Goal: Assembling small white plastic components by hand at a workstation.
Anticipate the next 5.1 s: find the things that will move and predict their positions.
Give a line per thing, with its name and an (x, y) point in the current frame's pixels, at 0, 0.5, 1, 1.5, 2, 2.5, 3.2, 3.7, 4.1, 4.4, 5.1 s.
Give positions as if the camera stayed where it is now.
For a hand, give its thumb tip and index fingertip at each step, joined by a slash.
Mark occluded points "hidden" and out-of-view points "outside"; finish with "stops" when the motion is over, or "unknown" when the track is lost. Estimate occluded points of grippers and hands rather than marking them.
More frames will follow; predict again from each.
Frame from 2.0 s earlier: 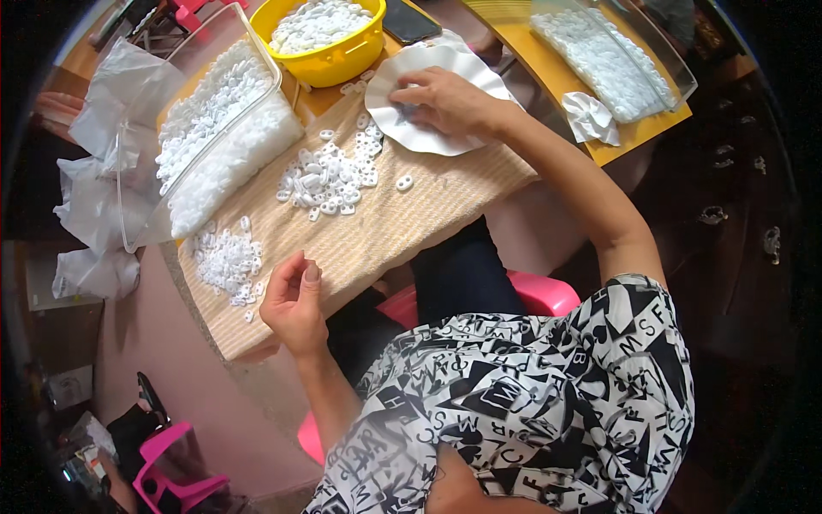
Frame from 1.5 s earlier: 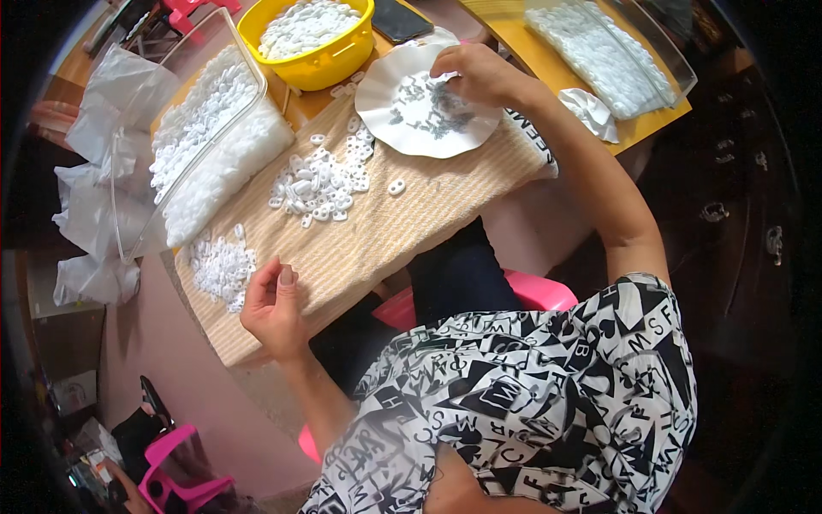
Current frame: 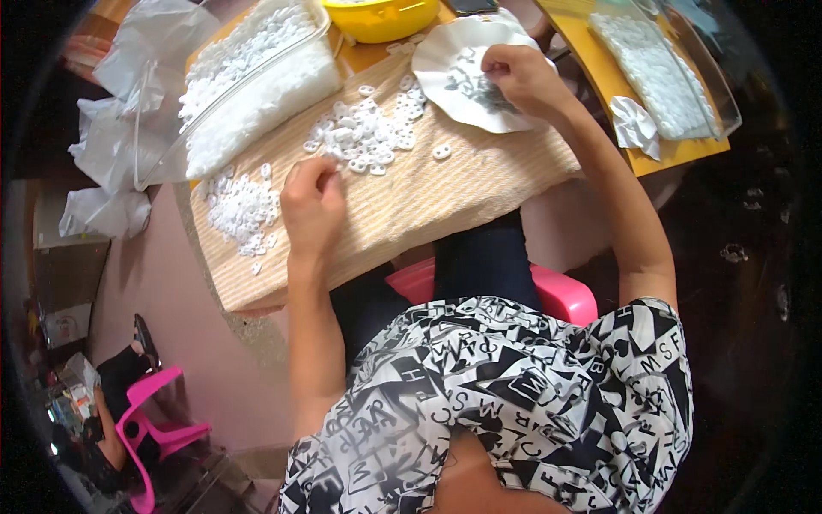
small white plastic two-hole insert: hidden (334, 209) (338, 216) (358, 222) (383, 237) (387, 241) (392, 244) (390, 241) (359, 224) (320, 220) (352, 226)
white oval plastic two-hole shell: hidden hidden hidden hidden hidden (373, 173) (373, 173) (373, 173) (373, 173) (356, 164) (387, 163)
tiny metal spring: hidden hidden hidden hidden (432, 147) (389, 227) (393, 237) (391, 236) (359, 216) (364, 218) (378, 223)
left hand: (333, 174)/(332, 166) (333, 209)/(326, 193) (338, 221)/(332, 205) (362, 228)/(355, 211) (375, 243)/(373, 221) (381, 251)/(375, 231) (387, 251)/(383, 239) (391, 247)/(386, 243) (355, 232)/(349, 216) (317, 227)/(312, 214) (346, 233)/(343, 219)
right hand: (493, 70)/(489, 63) (494, 76)/(493, 72) (474, 41)/(474, 39) (495, 58)/(491, 59) (439, 141)/(428, 141) (403, 221)/(396, 223) (402, 233)/(400, 235) (398, 236)/(396, 236) (416, 189)/(408, 170) (373, 161)/(364, 158) (387, 158)/(382, 158)

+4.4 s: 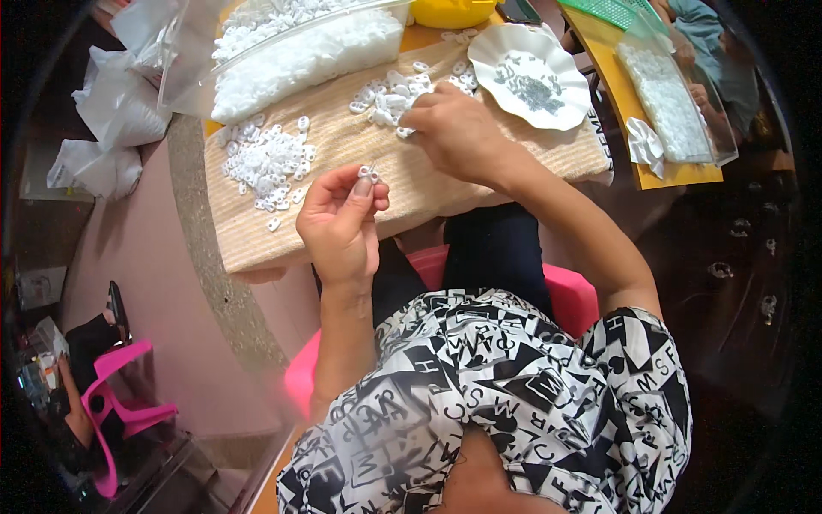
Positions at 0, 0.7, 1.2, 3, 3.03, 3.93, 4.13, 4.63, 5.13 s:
small white plastic two-hole insert: (369, 175) (401, 187) (433, 199) (442, 209) (442, 210) (447, 212) (445, 211) (443, 211) (439, 209)
white oval plastic two-hole shell: (405, 131) (445, 132) (456, 180) (463, 194) (463, 194) (459, 204) (453, 201) (446, 199) (444, 197)
tiny metal spring: (417, 180) (430, 186) (440, 191) (446, 198) (446, 199) hidden hidden hidden hidden
left hand: (365, 182)/(361, 168) (394, 192)/(392, 179) (424, 206)/(422, 188) (434, 216)/(432, 196) (434, 216)/(432, 197) (439, 219)/(437, 203) (438, 217)/(436, 201) (438, 215)/(435, 194) (429, 216)/(422, 180)
right hand: (422, 132)/(413, 127) (447, 127)/(438, 128) (466, 188)/(448, 172) (471, 191)/(458, 189) (471, 191)/(458, 188) (466, 204)/(451, 196) (460, 204)/(446, 194) (459, 198)/(443, 191) (457, 198)/(444, 186)

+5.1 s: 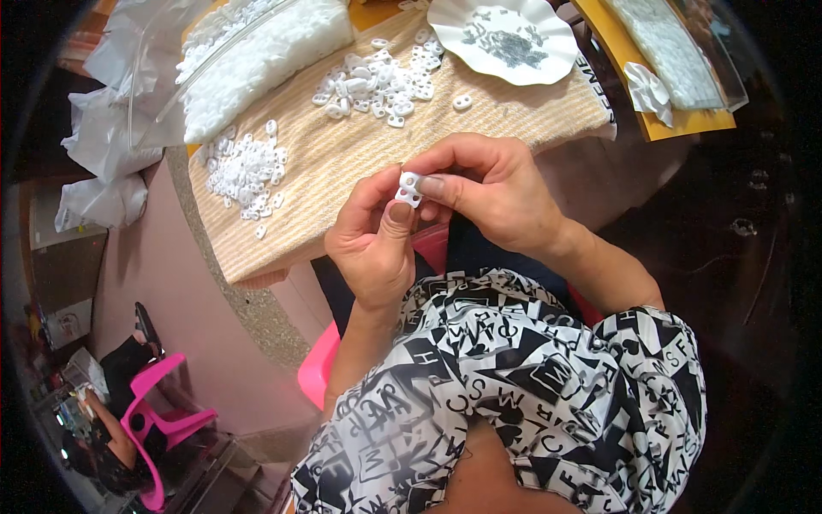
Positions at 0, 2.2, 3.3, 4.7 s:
small white plastic two-hole insert: (407, 197) outside hidden hidden
white oval plastic two-hole shell: (411, 182) outside hidden hidden
left hand: (399, 205)/(388, 167) (367, 179)/(368, 157) (307, 109)/(305, 101) (350, 112)/(349, 98)
right hand: (424, 182)/(408, 171) outside (508, 20)/(506, 15) (513, 22)/(499, 13)

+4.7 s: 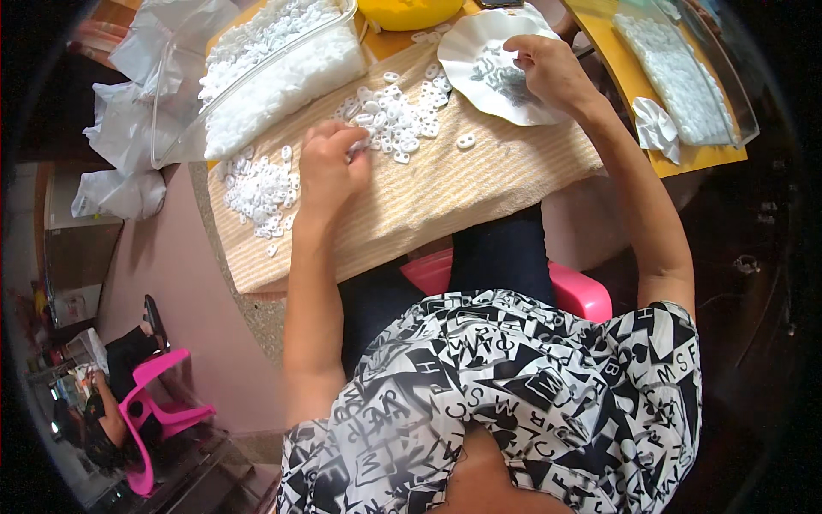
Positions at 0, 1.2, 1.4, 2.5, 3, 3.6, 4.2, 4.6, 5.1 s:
small white plastic two-hole insert: hidden hidden hidden (406, 226) (408, 227) (415, 230) (415, 234) (418, 238) (404, 224)
tiny metal spring: hidden (520, 51) (516, 58) (411, 218) (410, 220) (417, 221) (416, 224) (416, 232) (408, 215)
left hand: (361, 143)/(361, 129) (371, 140)/(384, 126) (357, 146)/(359, 135) (400, 232)/(393, 217) (407, 233)/(400, 213) (401, 236)/(401, 222) (407, 239)/(404, 227) (412, 240)/(409, 235) (396, 229)/(393, 215)
right hand: (523, 55)/(509, 46) (523, 53)/(515, 47) (518, 61)/(515, 62) (420, 215)/(415, 222) (419, 222)/(412, 224) (426, 217)/(421, 221) (425, 222)/(423, 225) (424, 231)/(424, 236) (426, 210)/(416, 203)

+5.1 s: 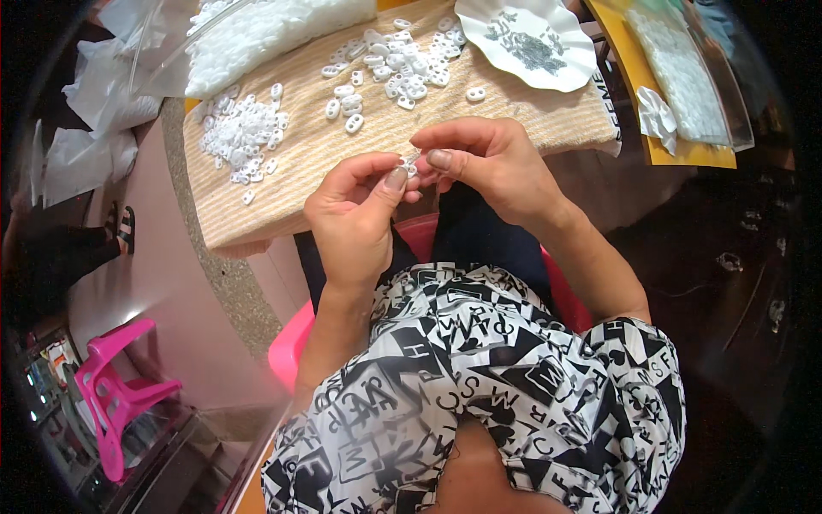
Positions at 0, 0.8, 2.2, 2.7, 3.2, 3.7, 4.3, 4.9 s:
small white plastic two-hole insert: (407, 167) (417, 177) (376, 149) (428, 170) (404, 168) (403, 168) (404, 172) (408, 173)
white oval plastic two-hole shell: hidden hidden hidden (449, 135) (424, 143) (415, 161) (424, 146) (422, 153)
left hand: (398, 171)/(395, 156) (415, 180)/(411, 173) (370, 151)/(370, 138) (417, 178)/(416, 157) (396, 177)/(396, 153) (394, 174)/(393, 154) (396, 175)/(395, 155) (400, 178)/(397, 155)
right hand: (435, 153)/(422, 147) (428, 170)/(424, 173) (434, 142)/(422, 131) (459, 137)/(439, 127) (441, 139)/(420, 128) (427, 155)/(416, 154) (434, 146)/(428, 145) (435, 153)/(428, 151)

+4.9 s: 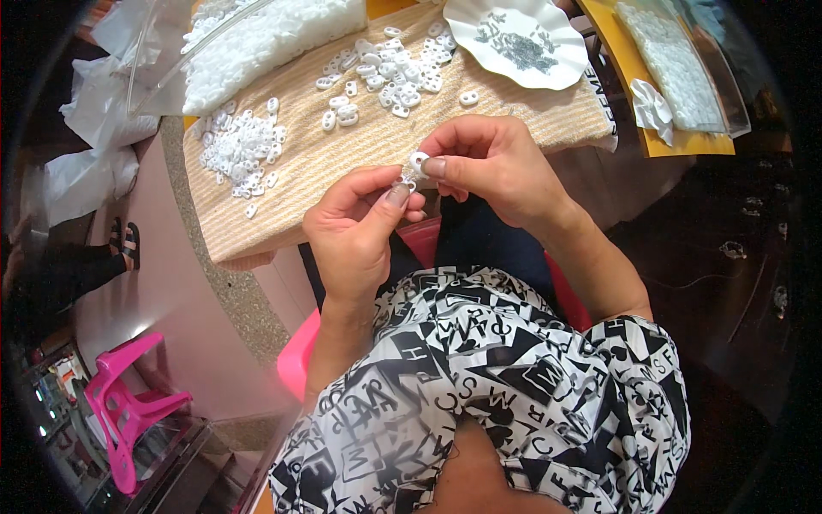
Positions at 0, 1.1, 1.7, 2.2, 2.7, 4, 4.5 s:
small white plastic two-hole insert: (406, 184) (414, 200) (418, 203) (420, 207) (413, 187) (411, 175) outside
white oval plastic two-hole shell: (419, 164) (418, 185) (419, 191) (420, 200) (414, 176) (415, 166) outside
left hand: (399, 190)/(394, 166) (417, 205)/(401, 171) (426, 208)/(409, 168) (428, 211)/(416, 180) (420, 200)/(406, 159) (375, 179)/(395, 145) (350, 172)/(353, 149)
right hand: (431, 165)/(424, 162) (430, 184)/(418, 177) (429, 186)/(421, 182) (424, 196)/(422, 193) (427, 168)/(412, 165) (429, 165)/(416, 157) outside

